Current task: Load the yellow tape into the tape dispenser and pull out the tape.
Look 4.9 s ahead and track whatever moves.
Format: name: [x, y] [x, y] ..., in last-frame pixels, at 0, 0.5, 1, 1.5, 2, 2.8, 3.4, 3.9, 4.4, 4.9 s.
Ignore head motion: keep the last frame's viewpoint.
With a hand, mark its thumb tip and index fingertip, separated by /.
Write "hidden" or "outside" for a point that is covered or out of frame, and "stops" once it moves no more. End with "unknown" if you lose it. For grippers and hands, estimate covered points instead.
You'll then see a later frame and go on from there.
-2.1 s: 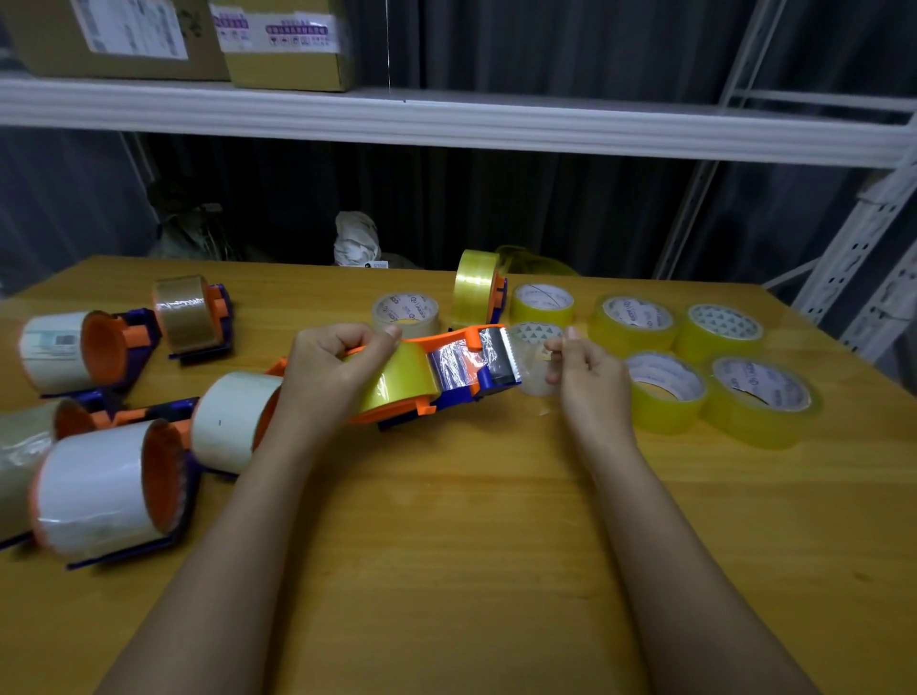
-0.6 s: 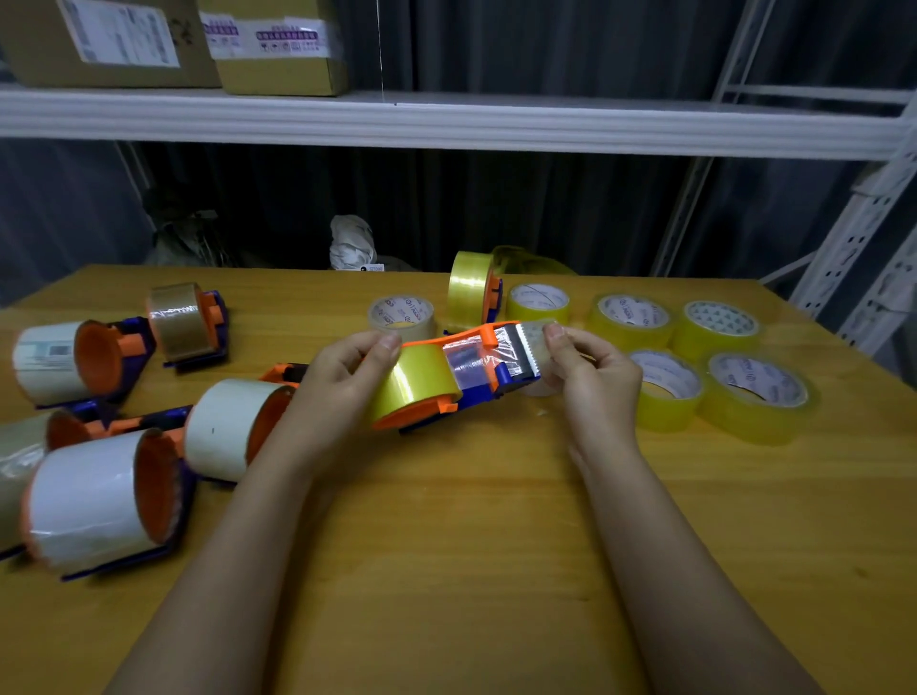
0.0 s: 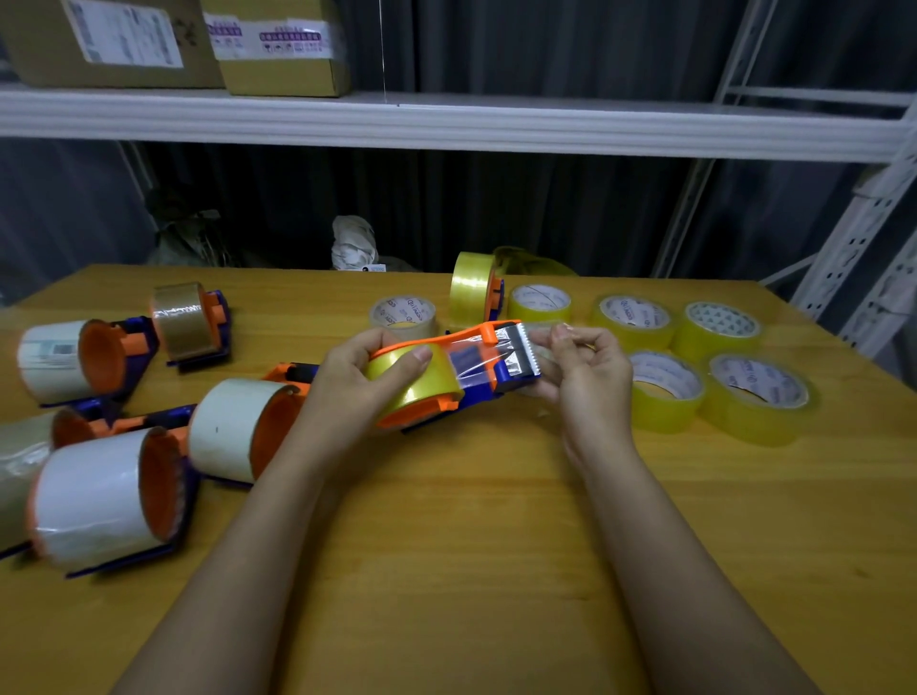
orange and blue tape dispenser with yellow tape: [437, 375] [431, 371] [432, 373] [441, 366] [454, 361] [436, 341] [448, 327] [465, 305] [382, 276] [307, 301]
left hand: [427, 350]/[416, 356] [412, 339]/[404, 354] [409, 341]/[407, 355] [407, 338]/[408, 354] [407, 331]/[410, 356] [375, 309]/[384, 324] [382, 299]/[401, 328] [424, 297]/[449, 289] [309, 254]/[311, 245] [222, 275]/[244, 284]
right hand: [560, 325]/[559, 330] [571, 310]/[576, 298] [564, 316]/[574, 318] [551, 326]/[534, 331] [518, 341]/[501, 321] [539, 317]/[532, 289] [460, 364]/[470, 312] [425, 345]/[461, 295] [349, 248]/[377, 269] [267, 265]/[299, 284]

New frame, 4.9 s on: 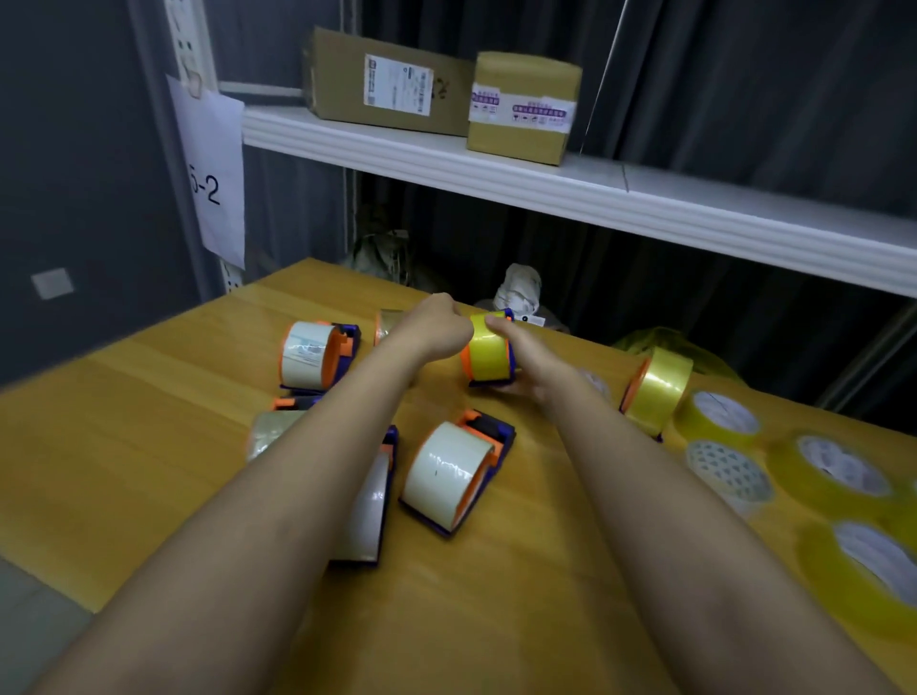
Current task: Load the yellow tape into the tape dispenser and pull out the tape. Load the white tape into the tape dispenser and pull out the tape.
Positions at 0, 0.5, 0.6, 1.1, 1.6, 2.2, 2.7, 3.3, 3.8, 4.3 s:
orange and blue tape dispenser: [464, 466] [464, 466] [464, 466] [509, 488] [645, 490] [650, 440] [663, 461] [666, 466] [687, 474] [687, 477]
white tape roll: [446, 474] [446, 474] [446, 474] [471, 503] [609, 502] [622, 468] [637, 488] [622, 490] [636, 476] [638, 482]
left hand: [458, 326]/[468, 336] [473, 350]/[468, 349] [485, 366]/[465, 360] [545, 468]/[511, 411] [655, 487]/[641, 395] [599, 421]/[619, 424] [619, 454]/[639, 447] [588, 424]/[623, 440] [642, 456]/[628, 410] [653, 474]/[623, 404]
right hand: [478, 316]/[489, 333] [496, 331]/[515, 317] [499, 341]/[501, 326] [567, 451]/[554, 433] [667, 461]/[696, 423] [684, 473]/[701, 432] [606, 510]/[667, 421] [674, 466]/[653, 432] [673, 473]/[654, 435] [682, 468]/[666, 444]

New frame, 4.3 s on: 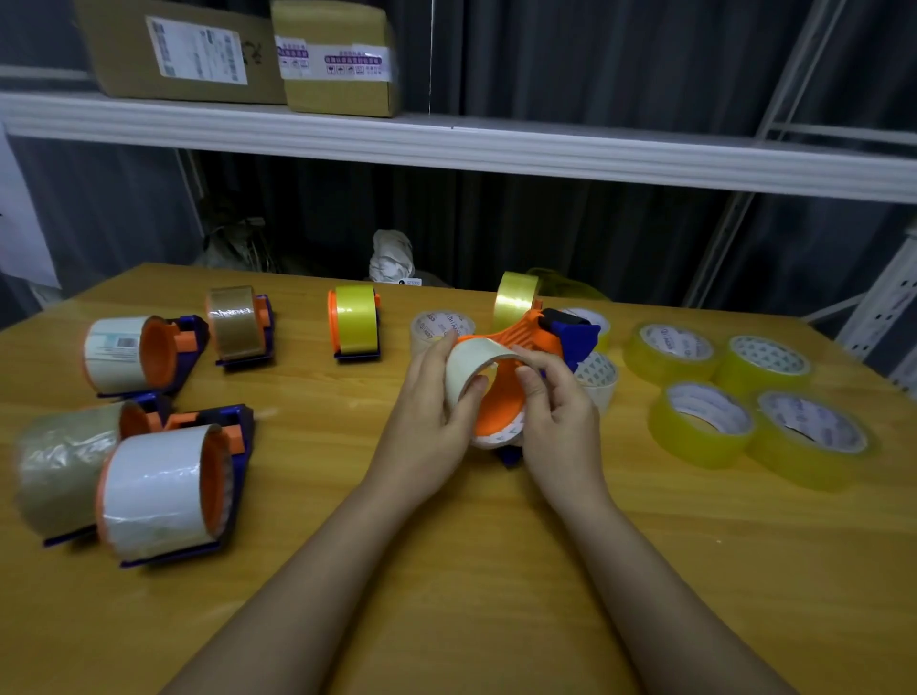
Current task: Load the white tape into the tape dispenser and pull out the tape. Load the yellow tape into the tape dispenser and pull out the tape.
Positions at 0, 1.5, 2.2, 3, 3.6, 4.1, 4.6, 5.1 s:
orange and blue tape dispenser: [519, 370] [465, 384] [422, 351] [469, 363] [522, 326] [577, 322] [567, 325] [486, 349]
white tape roll: [484, 390] [484, 392] [536, 374] [624, 433] [643, 438] stops
yellow tape roll: [701, 423] [701, 423] [701, 423] [701, 423] [706, 420] [694, 412] [693, 348] [573, 333]
left hand: [492, 376]/[460, 320] [432, 345]/[469, 365] [396, 333]/[421, 371] [450, 346]/[462, 382] [506, 301]/[511, 354] [560, 289]/[583, 339] [547, 287]/[573, 339] [455, 307]/[477, 355]
right hand: [523, 367]/[507, 349] [447, 380]/[487, 342] [496, 387]/[559, 309] [582, 457]/[626, 372] [700, 414]/[676, 366] [692, 460]/[669, 369] [683, 383]/[702, 289] [577, 302]/[580, 286]

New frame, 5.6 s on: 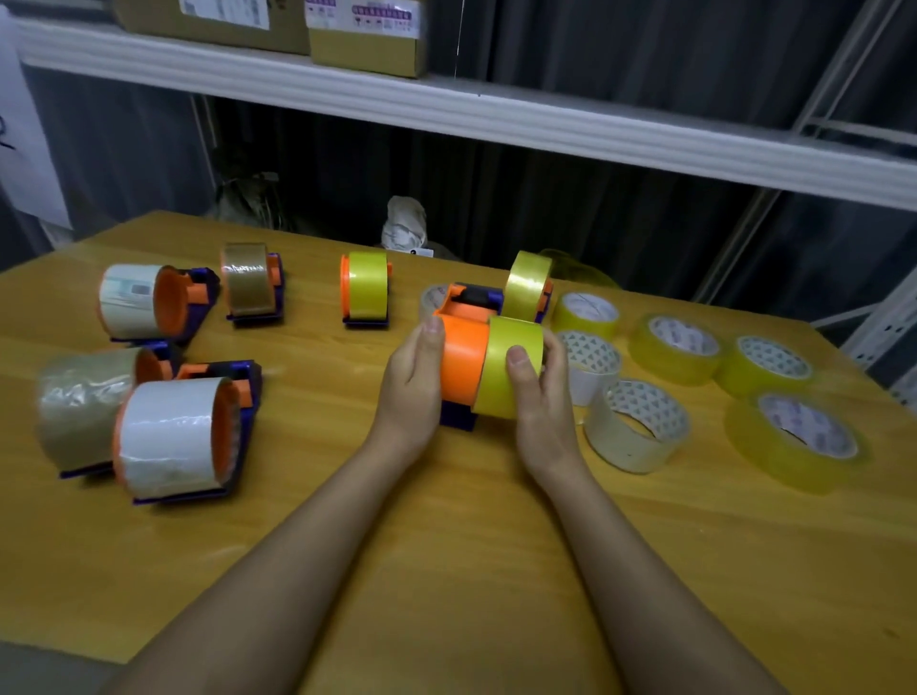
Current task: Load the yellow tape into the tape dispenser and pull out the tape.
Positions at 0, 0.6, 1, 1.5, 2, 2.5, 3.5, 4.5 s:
orange and blue tape dispenser: [463, 351] [464, 391] [471, 390] [467, 393] [461, 397] [459, 396] [467, 391] [467, 401]
yellow tape roll: [510, 368] [480, 387] [483, 388] [455, 380] [464, 383] [459, 381] [469, 385] [471, 386]
left hand: [436, 313]/[469, 329] [438, 324]/[494, 339] [452, 328]/[514, 345] [445, 341]/[484, 356] [454, 377]/[495, 347] [454, 368]/[483, 347] [465, 380]/[504, 351] [478, 370]/[502, 350]
right hand: [511, 347]/[519, 323] [462, 384]/[505, 336] [462, 377]/[494, 339] [440, 428]/[482, 324] [462, 390]/[488, 343] [445, 421]/[486, 328] [477, 386]/[487, 344] [490, 382]/[496, 332]

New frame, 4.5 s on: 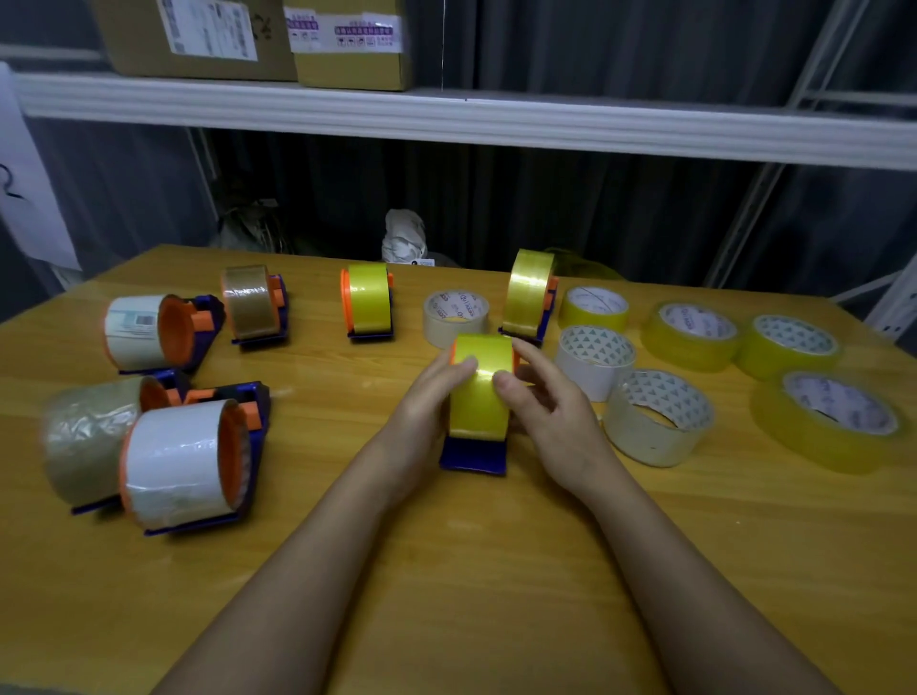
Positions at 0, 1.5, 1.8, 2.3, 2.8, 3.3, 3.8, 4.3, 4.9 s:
orange and blue tape dispenser: [479, 401] [455, 359] [454, 360] [455, 360] [455, 361] [452, 360] stops
left hand: [487, 368]/[511, 346] [524, 424]/[512, 378] [523, 421]/[513, 374] [527, 424]/[512, 375] [526, 423]/[510, 377] [522, 421]/[509, 382] [522, 418]/[509, 372] [520, 415]/[501, 379] [524, 413]/[502, 388]
right hand: [500, 379]/[503, 328] [499, 380]/[500, 374] [503, 375]/[501, 378] [500, 373]/[506, 377] [501, 380]/[504, 374] [504, 379]/[500, 363] [509, 372]/[503, 359] [504, 374]/[498, 369] [520, 362]/[511, 363]

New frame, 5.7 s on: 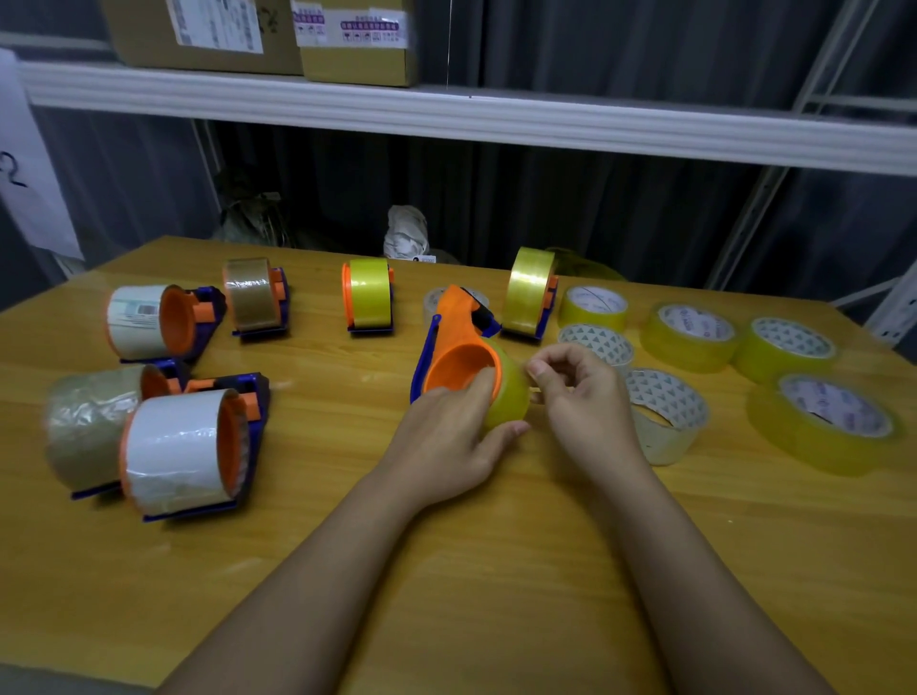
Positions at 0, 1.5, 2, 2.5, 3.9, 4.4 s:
orange and blue tape dispenser: [457, 354] [447, 352] [467, 357] [466, 358] [487, 383] [487, 387]
yellow tape roll: [503, 388] [491, 381] [509, 389] [504, 387] [482, 421] [476, 417]
left hand: [532, 419]/[507, 385] [524, 407]/[500, 385] [535, 420]/[515, 385] [531, 414]/[519, 375] [500, 376]/[450, 422] [489, 374]/[430, 415]
right hand: [532, 360]/[526, 364] [509, 370]/[509, 369] [543, 358]/[535, 364] [521, 360]/[522, 356] [532, 360]/[536, 369] [530, 369]/[530, 378]

